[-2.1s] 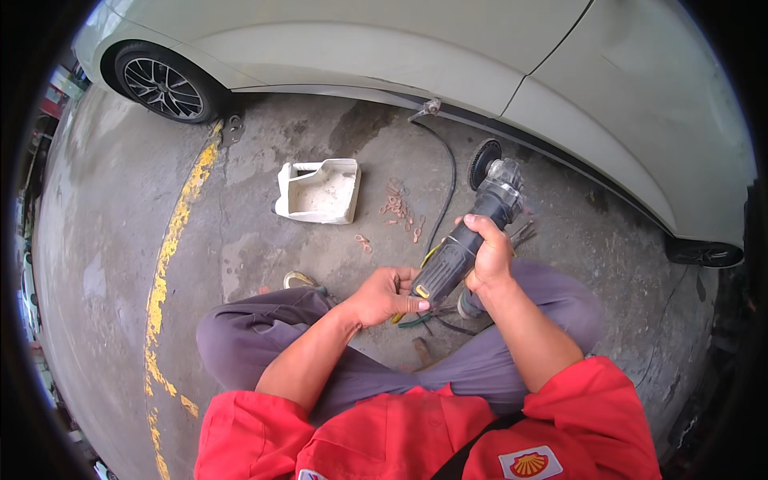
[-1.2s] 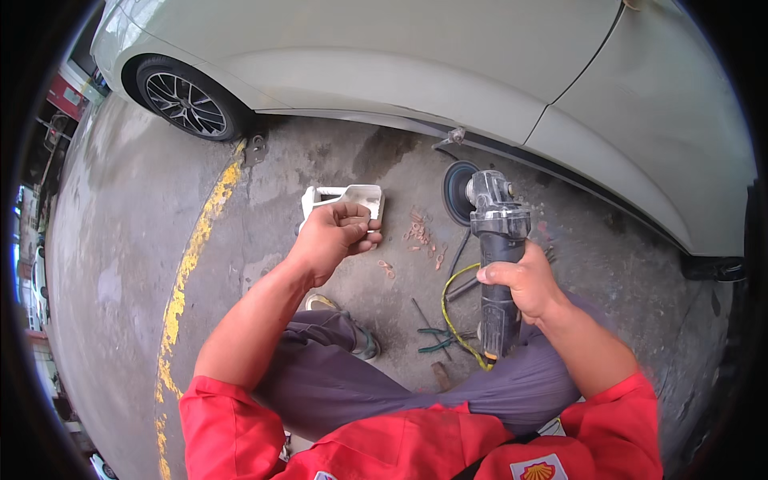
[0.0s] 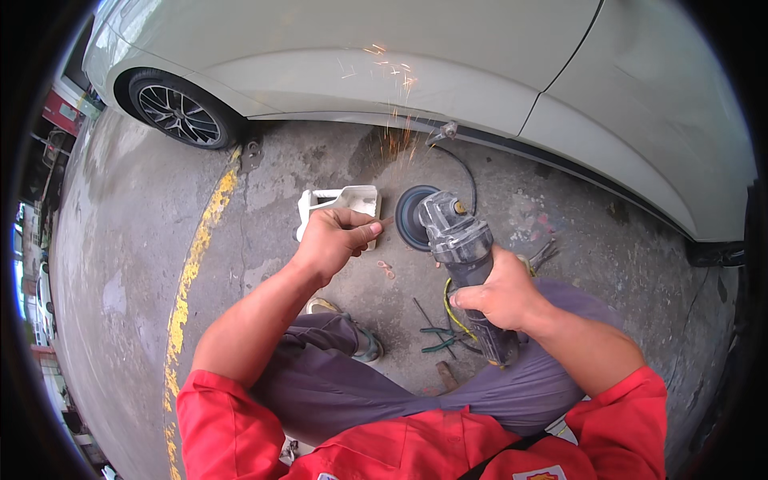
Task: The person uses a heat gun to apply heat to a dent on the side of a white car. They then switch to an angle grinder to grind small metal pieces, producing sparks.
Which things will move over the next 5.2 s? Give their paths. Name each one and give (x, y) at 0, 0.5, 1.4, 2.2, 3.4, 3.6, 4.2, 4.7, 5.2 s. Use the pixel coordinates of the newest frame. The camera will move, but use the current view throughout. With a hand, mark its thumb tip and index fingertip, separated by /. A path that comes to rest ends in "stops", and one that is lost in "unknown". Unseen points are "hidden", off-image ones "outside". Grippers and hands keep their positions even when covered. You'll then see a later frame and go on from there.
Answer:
grey and black angle grinder: (466, 256) (462, 258) (459, 258) (457, 260) (451, 258) (450, 256) (455, 261) stops
small copper pull ring: (379, 221) (378, 223) (375, 224) (376, 230) (366, 225) (371, 227) (370, 230) (369, 235) (367, 237)
left hand: (381, 227)/(376, 231) (376, 230)/(373, 234) (368, 229)/(368, 225) (369, 233)/(369, 232) (359, 228)/(361, 230) (366, 229)/(366, 233) (362, 234)/(362, 233) (362, 241)/(361, 239) (357, 242)/(357, 238)
right hand: (455, 295)/(462, 264) (456, 296)/(465, 263) (450, 294)/(457, 285) (446, 292)/(449, 280) (445, 291)/(456, 262) (445, 292)/(453, 261) (447, 295)/(447, 283) stops

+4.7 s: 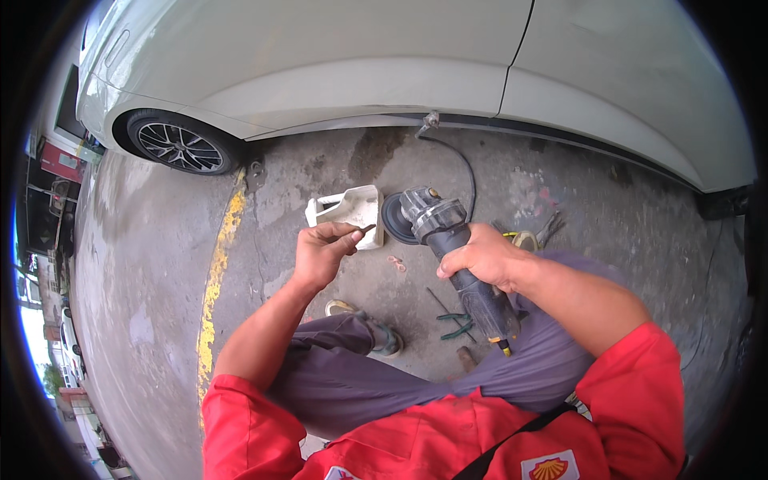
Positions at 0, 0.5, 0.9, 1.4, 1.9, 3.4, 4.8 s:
grey and black angle grinder: (448, 240) (446, 244) (445, 243) (447, 240) (444, 238) (466, 264) (470, 265)
small copper pull ring: (366, 229) (364, 231) (365, 234) (362, 227) (363, 230) (391, 281) (411, 261)
left hand: (360, 235)/(359, 234) (356, 237)/(356, 234) (356, 240)/(355, 235) (353, 230)/(355, 232) (355, 230)/(355, 246) (389, 282)/(394, 300) (405, 266)/(406, 284)
right hand: (443, 272)/(442, 264) (441, 274)/(440, 263) (442, 274)/(438, 266) (442, 272)/(445, 258) (444, 268)/(451, 234) (458, 295)/(456, 271) (458, 295)/(461, 276)

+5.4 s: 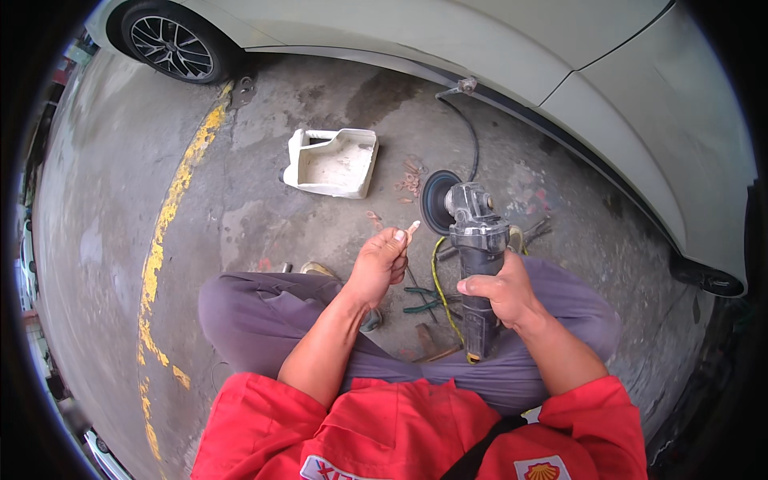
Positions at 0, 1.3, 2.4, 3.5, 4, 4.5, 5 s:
grey and black angle grinder: (480, 254) (481, 254) (502, 244) (493, 240) (470, 245) (464, 248) (464, 250)
small copper pull ring: (412, 229) (408, 226) (350, 168) (338, 171) stops
small copper pull ring: (373, 216) (373, 216) (373, 216) (387, 190) (383, 202) (394, 207) (389, 201)
left hand: (404, 232)/(403, 250) (402, 232)/(403, 246) (353, 170)/(351, 173) (382, 195)/(381, 198) (375, 207)/(376, 210) (388, 215)/(386, 213) (375, 213)/(379, 206)
right hand: (461, 285)/(466, 262) (462, 283)/(468, 263) (481, 270)/(487, 251) (470, 265)/(478, 244) (450, 275)/(463, 247) (449, 279)/(460, 253) (448, 281)/(454, 257)

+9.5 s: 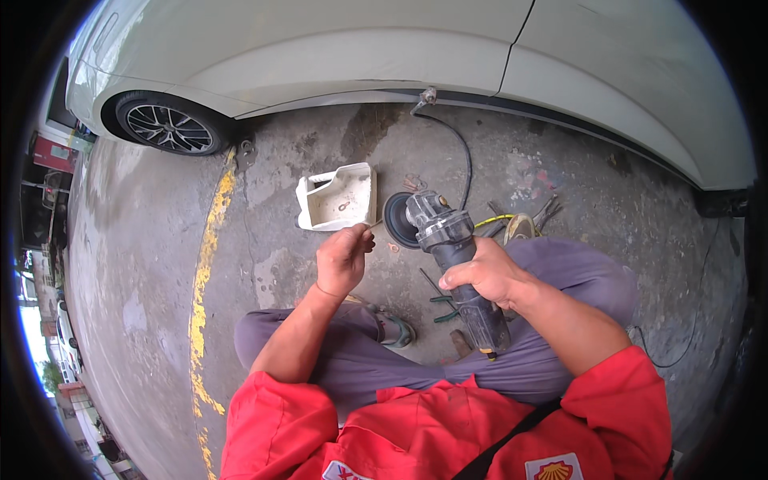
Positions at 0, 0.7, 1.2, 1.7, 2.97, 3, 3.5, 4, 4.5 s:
grey and black angle grinder: (451, 250) (451, 249) (453, 247) (453, 248) (451, 250) (450, 250) (456, 247) (453, 250) (469, 241)
small copper pull ring: (376, 224) (376, 226) (368, 227) (362, 232) (370, 227) (372, 227) (372, 225) (375, 226) (333, 209)
left hand: (364, 232)/(366, 230) (366, 230)/(369, 230) (361, 222)/(368, 239) (359, 225)/(362, 243) (369, 230)/(369, 241) (370, 230)/(370, 241) (367, 231)/(369, 236) (367, 236)/(367, 231) (334, 209)/(335, 216)
right hand: (445, 282)/(446, 266) (445, 282)/(446, 266) (444, 277)/(453, 252) (444, 281)/(449, 254) (444, 283)/(448, 257) (444, 284)/(448, 257) (447, 278)/(452, 254) (446, 281)/(448, 266) (454, 267)/(461, 253)

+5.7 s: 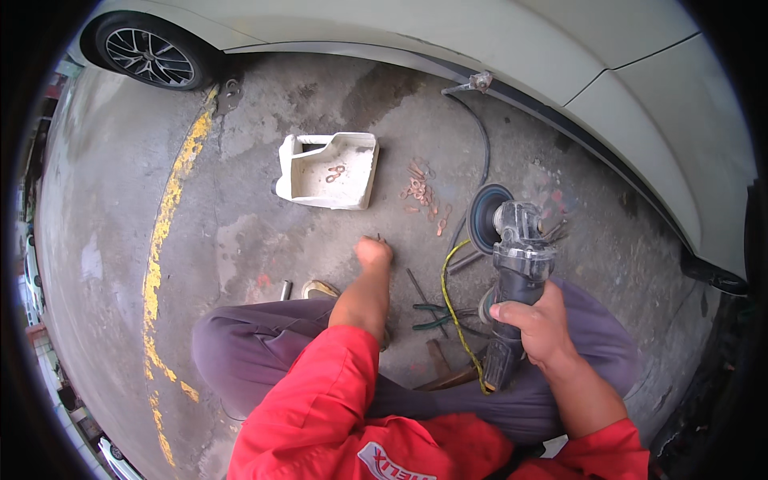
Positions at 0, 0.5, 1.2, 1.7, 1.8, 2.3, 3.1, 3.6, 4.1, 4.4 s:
grey and black angle grinder: (520, 275) (521, 273) (490, 285) (490, 286) (486, 289) (489, 294) stops
small copper pull ring: (379, 238) (401, 197) (423, 255) (422, 256) (418, 256) (418, 258) (424, 262) (417, 265) (416, 272) (417, 281)
left hand: (388, 238)/(380, 240) (385, 194)/(384, 199) (399, 241)/(402, 250) (394, 243)/(392, 241) (390, 242)/(388, 235) (382, 241)/(384, 233) (385, 240)/(387, 237) (387, 233)/(384, 255) (390, 245)/(383, 265) (390, 250)/(382, 269)
right hand: (500, 309)/(506, 281) (490, 303)/(500, 271) (468, 323)/(483, 286) (468, 322)/(477, 291) (468, 325)/(475, 297) (469, 331)/(476, 309) (472, 329)/(479, 312) (472, 327)/(481, 299) (473, 330)/(478, 301) (471, 331)/(475, 303)

